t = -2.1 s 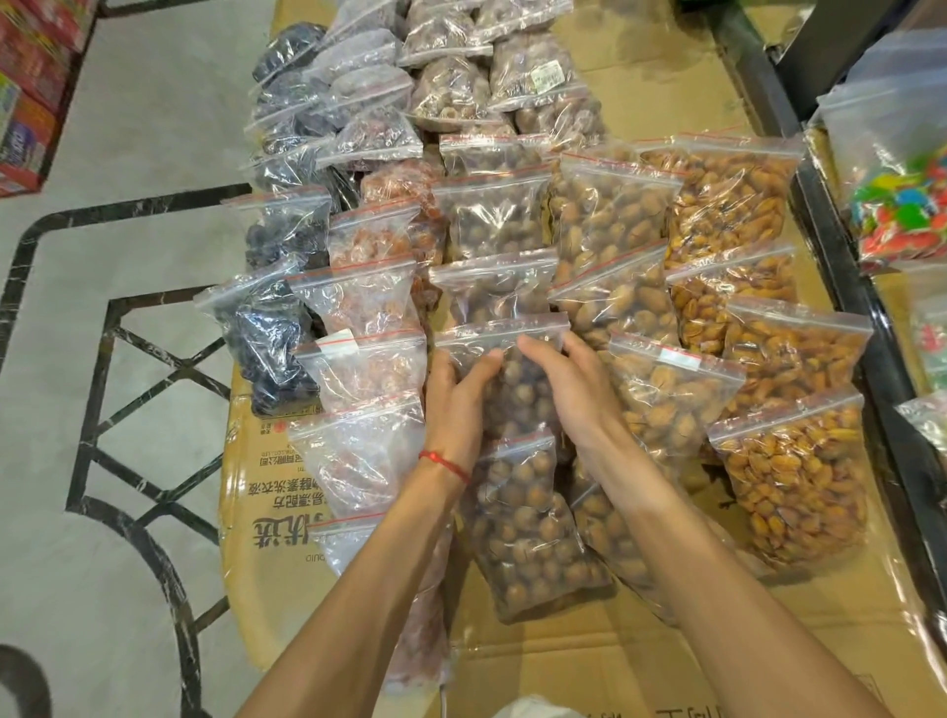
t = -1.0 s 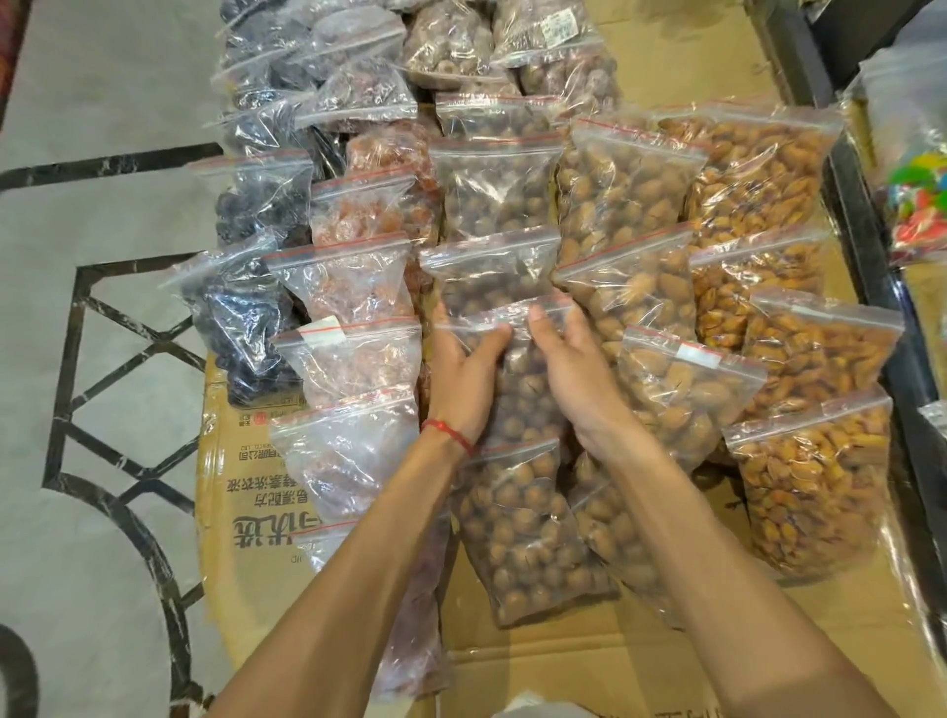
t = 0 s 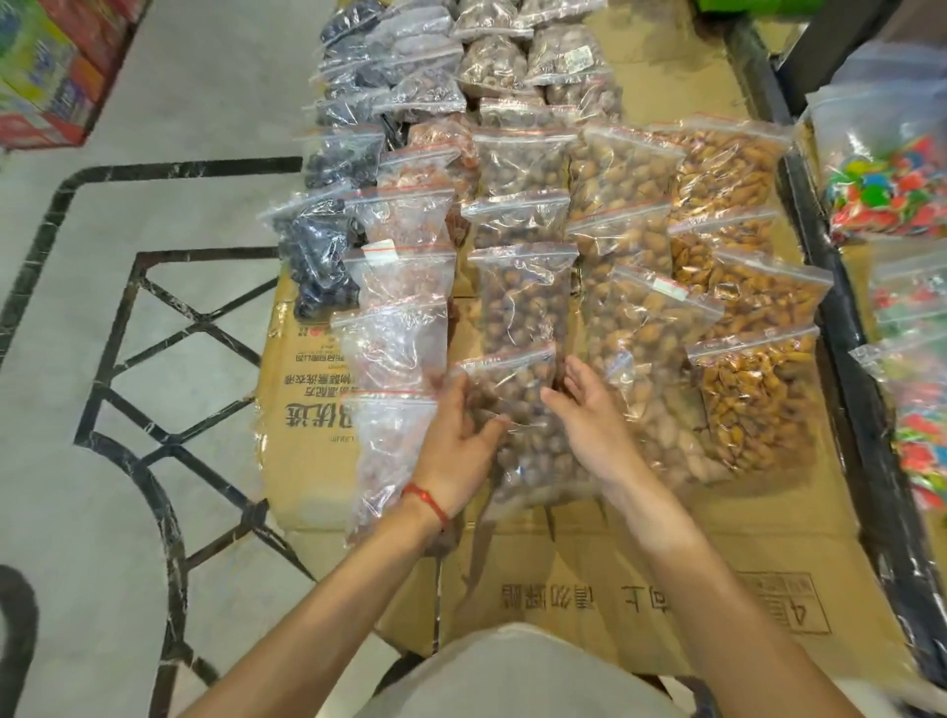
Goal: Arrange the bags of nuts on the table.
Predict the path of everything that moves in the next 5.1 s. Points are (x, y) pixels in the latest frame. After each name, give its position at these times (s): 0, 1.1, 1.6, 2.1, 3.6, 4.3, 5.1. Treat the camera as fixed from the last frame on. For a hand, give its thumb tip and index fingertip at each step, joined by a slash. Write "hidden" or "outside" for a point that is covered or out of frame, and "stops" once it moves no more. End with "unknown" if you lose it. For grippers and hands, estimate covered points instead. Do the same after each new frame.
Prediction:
bag of round brown nuts: (521, 429) (532, 416) (531, 411) (530, 410) (519, 398) stops
left hand: (507, 418)/(476, 372) (512, 425)/(492, 383) (504, 366)/(497, 359) (523, 375)/(493, 360) (523, 445)/(517, 388) (801, 525)/(747, 458) (852, 387)/(808, 321)
right hand: (541, 389)/(562, 353) (555, 419)/(578, 362) (540, 357)/(557, 337) (544, 371)/(566, 339) (606, 470)/(648, 428) (881, 527)/(888, 463) outside

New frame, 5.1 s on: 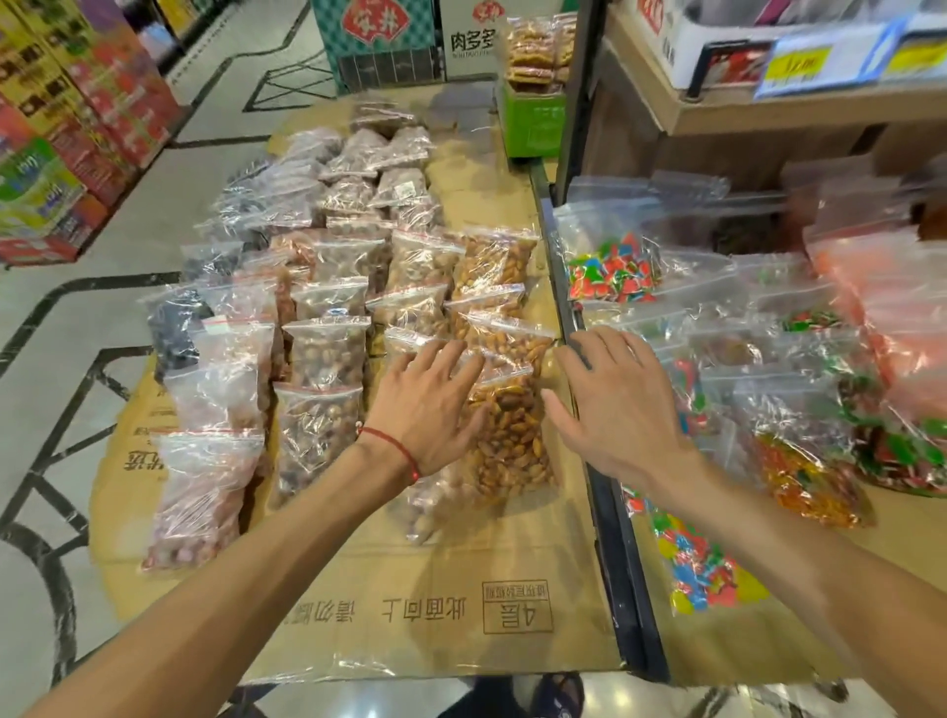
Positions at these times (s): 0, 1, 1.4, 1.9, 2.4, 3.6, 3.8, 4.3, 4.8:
bag of almonds: (493, 261) (498, 262) (498, 267) (501, 272) (504, 278) (502, 268) stops
left hand: (487, 399)/(472, 356) (485, 275)/(466, 261) (481, 280)/(475, 279) (502, 266)/(473, 268) (498, 281)/(476, 273) (473, 434)/(445, 397) (483, 426)/(460, 403) (509, 405)/(477, 376) (500, 393)/(467, 368)
right hand: (551, 388)/(573, 363) (497, 266)/(529, 249) (511, 268)/(531, 257) (521, 266)/(530, 251) (518, 277)/(535, 269) (524, 386)/(552, 375) (531, 390)/(546, 384) (545, 398)/(541, 387) (509, 385)/(521, 367)

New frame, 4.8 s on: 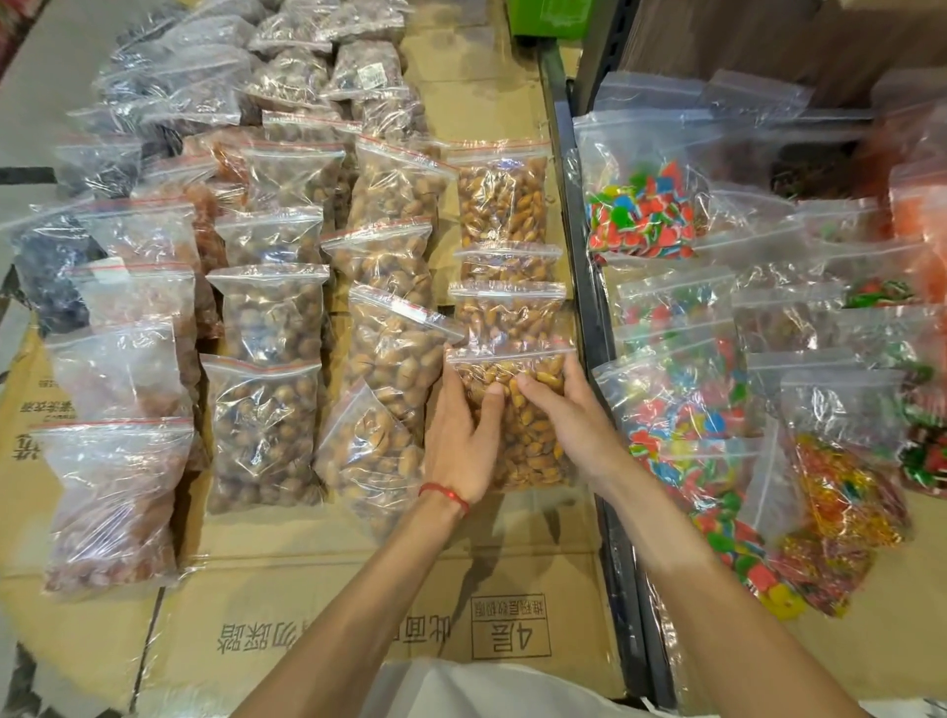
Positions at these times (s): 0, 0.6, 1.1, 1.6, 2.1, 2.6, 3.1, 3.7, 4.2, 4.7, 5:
bag of almonds: (507, 265) (507, 265) (507, 265) (507, 265) (516, 245) (511, 250) (510, 248) (510, 241) stops
bag of almonds: (509, 317) (517, 320) (514, 324) (514, 317) (523, 322) (523, 326) (523, 325) (532, 323) (516, 309) stops
left hand: (500, 383)/(457, 342) (515, 359)/(497, 333) (509, 364)/(482, 333) (506, 316)/(468, 313) (515, 290)/(503, 295) (508, 290)/(470, 260) (499, 263)/(465, 234) (515, 263)/(456, 232) (450, 421)/(449, 353) (378, 525)/(358, 453) (305, 522)/(300, 451)
right hand: (513, 373)/(526, 342) (525, 350)/(551, 338) (508, 357)/(542, 330) (522, 346)/(537, 313) (528, 297)/(539, 280) (529, 287)/(554, 254) (519, 256)/(554, 235) (541, 259)/(562, 234) (555, 385)/(572, 338) (486, 523)/(514, 446) (411, 537)/(452, 477)

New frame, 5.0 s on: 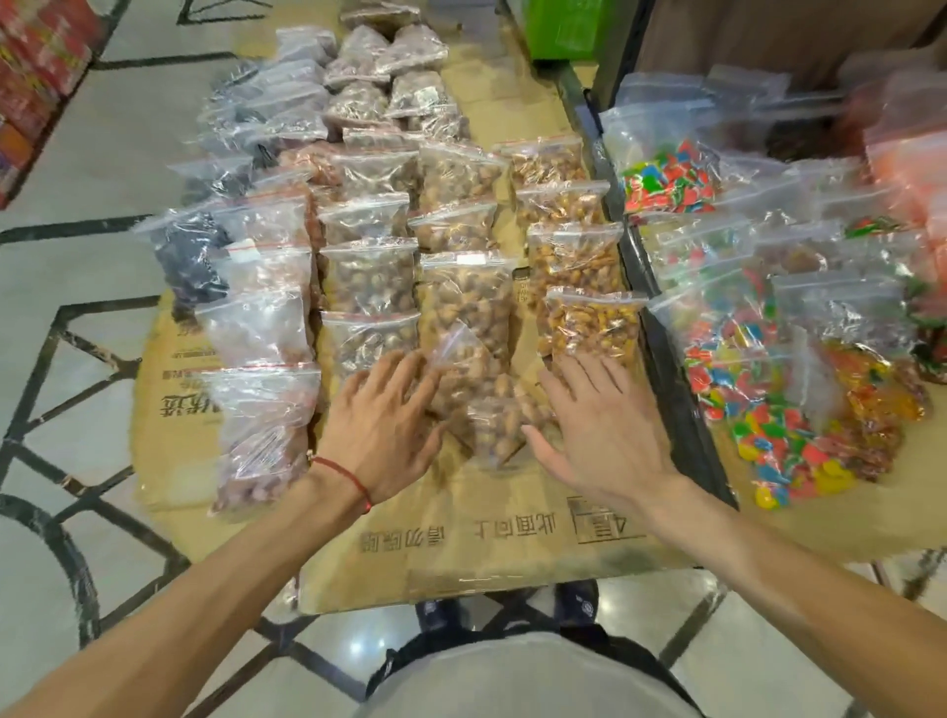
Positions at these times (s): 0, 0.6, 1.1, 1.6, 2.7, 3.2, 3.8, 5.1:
bag of pecans: (482, 400) (483, 394) (480, 394) (493, 364) (478, 377) (494, 381) (490, 390) (490, 390)
left hand: (441, 420)/(426, 370) (437, 431)/(445, 410) (465, 421)/(454, 383) (465, 367)/(449, 333) (456, 301)/(433, 303) (471, 299)/(443, 290) (469, 279)/(464, 276) (462, 223)/(437, 207)
right hand: (531, 423)/(554, 379) (489, 393)/(506, 356) (498, 372)/(494, 375) (518, 364)/(511, 373) (478, 294)/(507, 293) (505, 285)/(527, 275) (483, 262)/(497, 263) (478, 215)/(506, 190)

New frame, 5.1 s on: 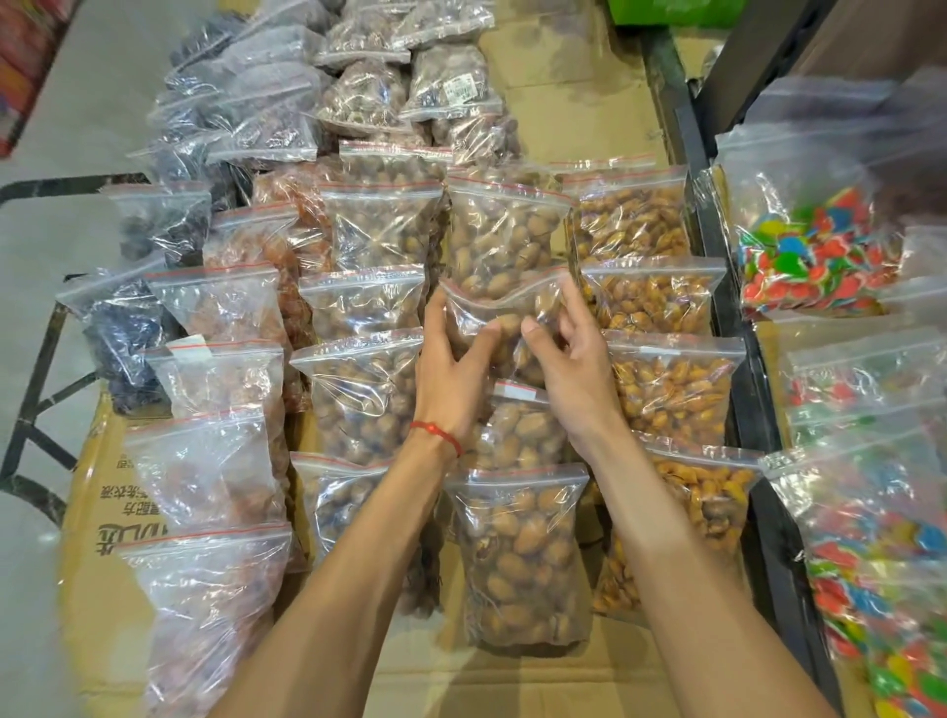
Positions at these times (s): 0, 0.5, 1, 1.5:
bag of pecans: (506, 326) (501, 330) (510, 332) (517, 342)
left hand: (496, 325)/(461, 288) (489, 313)/(459, 292) (498, 310)/(481, 298) (497, 222)/(453, 227)
right hand: (520, 315)/(563, 267) (493, 308)/(544, 273) (510, 306)/(527, 287) (509, 207)/(556, 203)

